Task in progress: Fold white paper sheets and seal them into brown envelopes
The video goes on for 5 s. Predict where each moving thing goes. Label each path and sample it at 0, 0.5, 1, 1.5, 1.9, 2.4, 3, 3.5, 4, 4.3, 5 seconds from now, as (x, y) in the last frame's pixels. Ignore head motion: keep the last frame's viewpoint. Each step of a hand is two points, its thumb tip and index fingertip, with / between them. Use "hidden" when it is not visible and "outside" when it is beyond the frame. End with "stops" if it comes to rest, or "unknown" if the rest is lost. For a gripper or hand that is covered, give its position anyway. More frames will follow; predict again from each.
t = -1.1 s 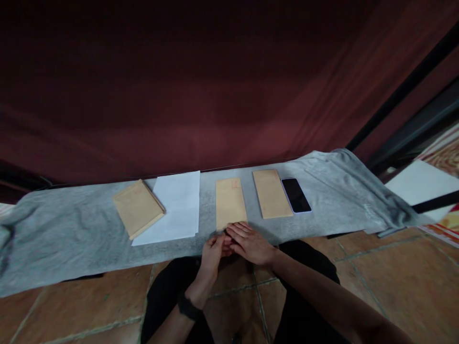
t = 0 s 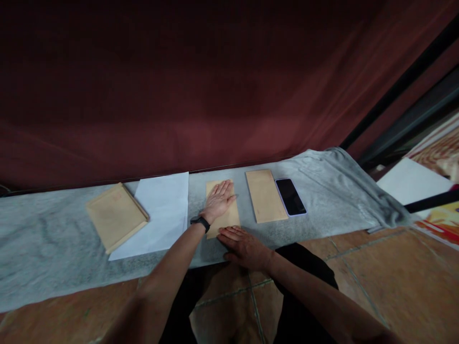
left hand: (234, 197)/(232, 185) (232, 210)/(235, 198) (230, 225)/(235, 214) (230, 253)/(226, 229) (234, 252)/(227, 229) (244, 257)/(237, 235) (242, 257)/(238, 234) (242, 257)/(239, 233) (241, 256)/(239, 233) stops
right hand: (226, 260)/(217, 239) (227, 251)/(218, 241) (232, 238)/(223, 242) (234, 241)/(224, 237) (237, 234)/(230, 230) (230, 229)/(223, 215) (209, 206)/(209, 193) (240, 210)/(245, 196) (253, 210)/(254, 202) (258, 213)/(255, 209) (257, 212)/(258, 210)

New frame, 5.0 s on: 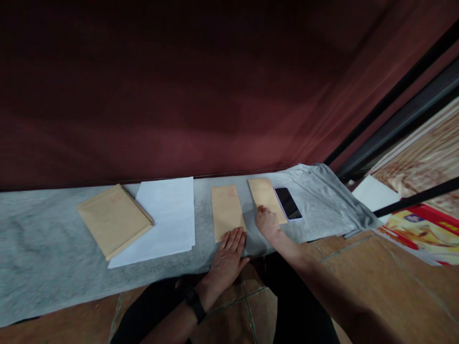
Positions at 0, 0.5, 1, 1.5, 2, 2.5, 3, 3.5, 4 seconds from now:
brown envelope: (228, 212) (228, 212) (228, 212) (228, 212) (228, 212) (228, 212) (225, 212) (233, 208) (244, 213)
left hand: (247, 256)/(247, 235) (248, 258)/(244, 238) (242, 259)/(246, 237) (246, 259)/(246, 237) (239, 256)/(237, 238) (237, 253)/(239, 236) (222, 232)/(218, 219) (232, 228)/(229, 216) (243, 238)/(234, 220)
right hand: (261, 216)/(261, 215) (226, 225)/(223, 211) (222, 199)/(225, 187) (224, 216)/(224, 201) (234, 237)/(228, 224) (231, 217)/(230, 204) (230, 222)/(231, 209) (244, 231)/(240, 215) (247, 233)/(244, 237)

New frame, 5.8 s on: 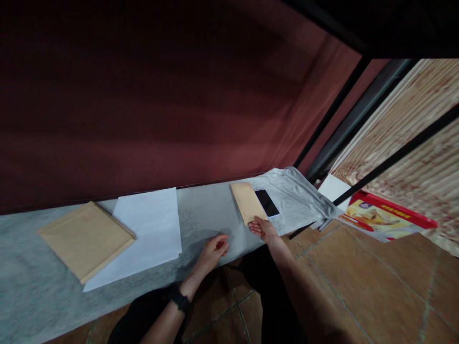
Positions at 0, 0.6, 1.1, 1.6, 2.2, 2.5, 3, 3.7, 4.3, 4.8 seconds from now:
white paper sheet: (143, 235) (143, 235) (143, 235) (146, 233) (171, 228) (206, 220) stops
left hand: (230, 244)/(229, 240) (215, 240)/(218, 234) (181, 251)/(171, 242) (173, 259)/(173, 250) (197, 237)/(197, 233) (226, 239)/(231, 236) (224, 246)/(230, 238) (228, 248)/(231, 243) (208, 230)/(202, 217) (215, 235)/(211, 220)
right hand: (255, 218)/(252, 222) (243, 221)/(243, 227) (216, 224)/(215, 229) (216, 225)/(211, 227) (217, 218)/(216, 223) (223, 215)/(221, 214) (228, 216)/(224, 210) (229, 214)/(229, 200) (214, 226)/(213, 213) (215, 224)/(210, 214)

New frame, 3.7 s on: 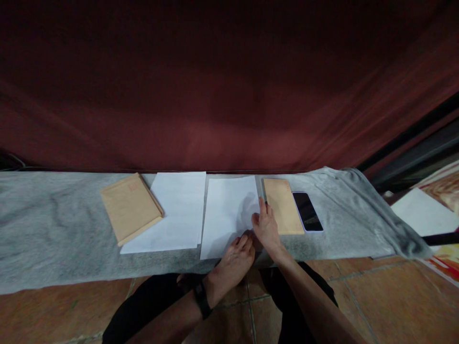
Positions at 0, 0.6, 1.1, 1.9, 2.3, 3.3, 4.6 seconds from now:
left hand: (249, 253)/(254, 249) (231, 226)/(227, 209) (238, 234)/(236, 215) (247, 241)/(242, 221) (241, 236)/(239, 218) (229, 213)/(221, 200) (242, 243)/(242, 222)
right hand: (257, 214)/(260, 198) (238, 223)/(239, 208) (239, 221)/(236, 208) (225, 189)/(224, 180) (241, 212)/(241, 199) (243, 219)/(247, 203) (236, 232)/(237, 214)

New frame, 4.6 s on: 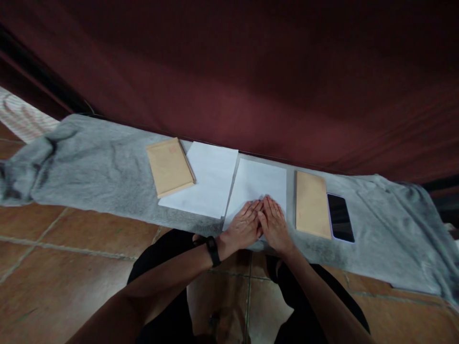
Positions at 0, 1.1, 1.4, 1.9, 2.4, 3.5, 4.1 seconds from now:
white paper sheet: (257, 199) (257, 199) (257, 199) (257, 199) (259, 200) (269, 194) (265, 195)
left hand: (263, 226)/(266, 207) (261, 199)/(265, 187) (269, 175)/(268, 165) (239, 214)/(238, 202) (240, 196)/(236, 190) (233, 204)/(227, 188) (245, 198)/(237, 189)
right hand: (260, 215)/(263, 198) (259, 213)/(261, 198) (258, 212)/(261, 197) (266, 217)/(265, 203) (274, 218)/(271, 207) (297, 207)/(291, 215) (289, 202)/(283, 200)

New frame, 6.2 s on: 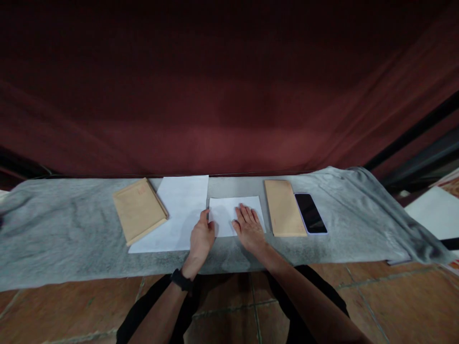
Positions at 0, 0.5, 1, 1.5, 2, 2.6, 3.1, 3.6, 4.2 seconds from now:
left hand: (211, 224)/(210, 212) (242, 218)/(237, 206) (232, 213)/(231, 200) (233, 214)/(224, 201) (236, 232)/(239, 214) (231, 228)/(224, 212) (236, 218)/(237, 204) (229, 215)/(221, 202) (236, 234)/(227, 215)
right hand: (234, 223)/(235, 209) (239, 220)/(238, 206) (237, 211)/(239, 199) (241, 210)/(251, 198) (236, 225)/(238, 209) (245, 225)/(251, 209) (237, 213)/(239, 202) (244, 215)/(251, 200) (242, 229)/(243, 212)

